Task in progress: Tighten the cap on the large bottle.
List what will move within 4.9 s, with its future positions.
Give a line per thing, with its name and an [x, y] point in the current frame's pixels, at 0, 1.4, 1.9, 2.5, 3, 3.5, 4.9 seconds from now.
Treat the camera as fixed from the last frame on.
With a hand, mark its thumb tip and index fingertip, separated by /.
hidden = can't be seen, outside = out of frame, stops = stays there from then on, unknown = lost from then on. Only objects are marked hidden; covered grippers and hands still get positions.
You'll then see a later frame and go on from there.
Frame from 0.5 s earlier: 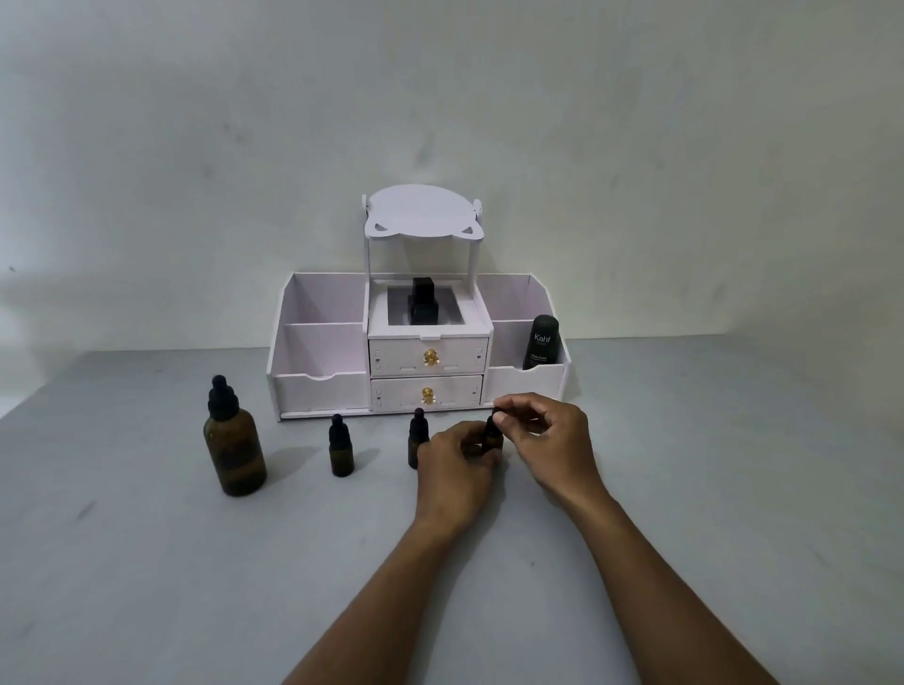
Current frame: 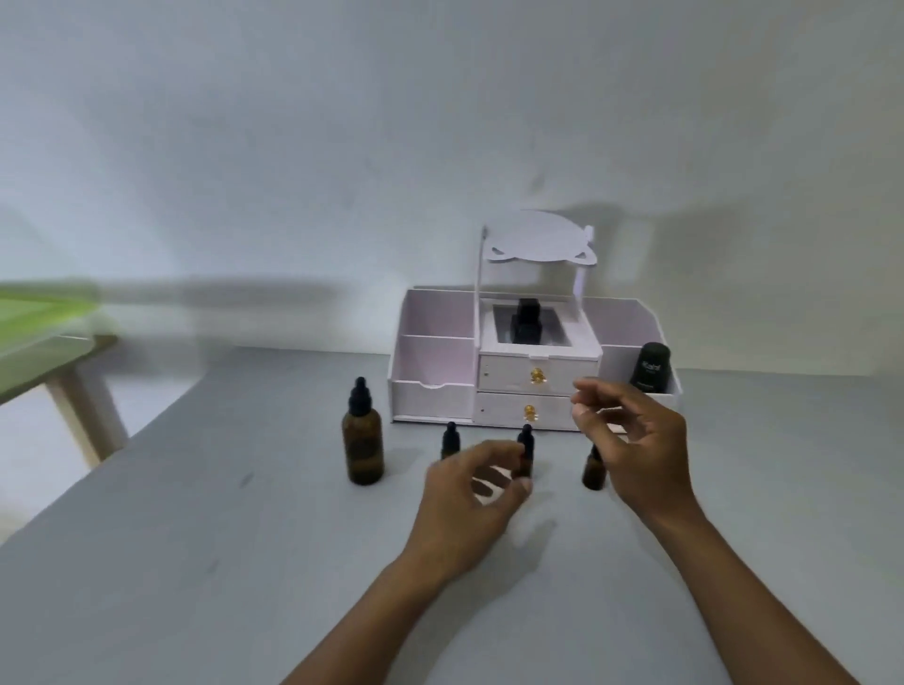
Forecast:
left hand: [532, 479]/[526, 442] [363, 445]/[357, 414] stops
right hand: [577, 407]/[578, 383] [353, 394]/[361, 369] [355, 388]/[358, 357] [349, 398]/[357, 370] [362, 391]/[361, 371] [349, 398]/[363, 383] [357, 400]/[358, 381]

